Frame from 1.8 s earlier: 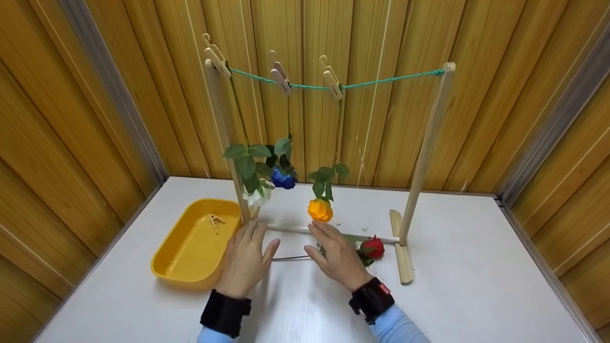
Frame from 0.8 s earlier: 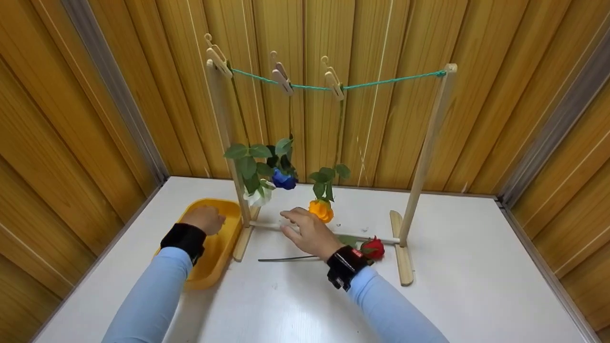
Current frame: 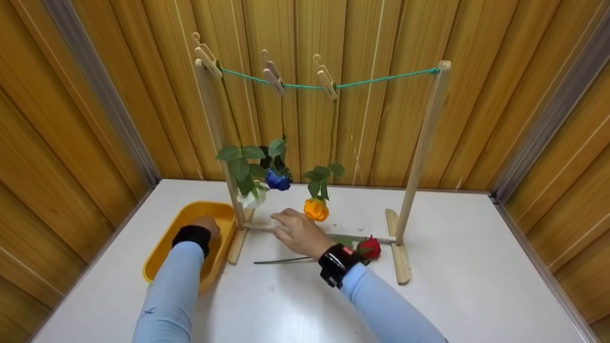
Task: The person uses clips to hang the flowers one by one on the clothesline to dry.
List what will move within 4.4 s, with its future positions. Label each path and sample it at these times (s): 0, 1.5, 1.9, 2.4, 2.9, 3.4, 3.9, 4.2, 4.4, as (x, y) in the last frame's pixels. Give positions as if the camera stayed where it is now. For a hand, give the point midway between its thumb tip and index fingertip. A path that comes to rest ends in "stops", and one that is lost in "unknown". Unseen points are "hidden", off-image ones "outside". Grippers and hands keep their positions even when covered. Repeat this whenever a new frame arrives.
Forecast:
red rose: (353, 250) (353, 250) (353, 250) (353, 250) (353, 250) (353, 250) (327, 264) (332, 274) (332, 270)
cream clothes clip: hidden (271, 233) (297, 245) (301, 252) (301, 252) (295, 248) stops
left hand: (219, 235) (276, 238) (298, 250) (306, 257) (303, 256) (298, 252) stops
right hand: (276, 227) (300, 237) (307, 246) (313, 256) (316, 255) (323, 257) (324, 270) (326, 280) (325, 275)

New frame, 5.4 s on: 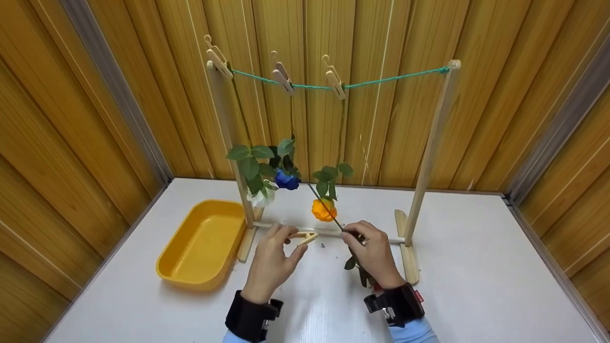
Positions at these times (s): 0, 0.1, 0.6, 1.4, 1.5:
red rose: (350, 239) (354, 240) (369, 231) (388, 199) hidden
cream clothes clip: (305, 237) (308, 236) (327, 212) (363, 160) hidden
left hand: (308, 243) (311, 242) (329, 216) (362, 166) unknown
right hand: (346, 236) (349, 234) (367, 220) (390, 190) unknown

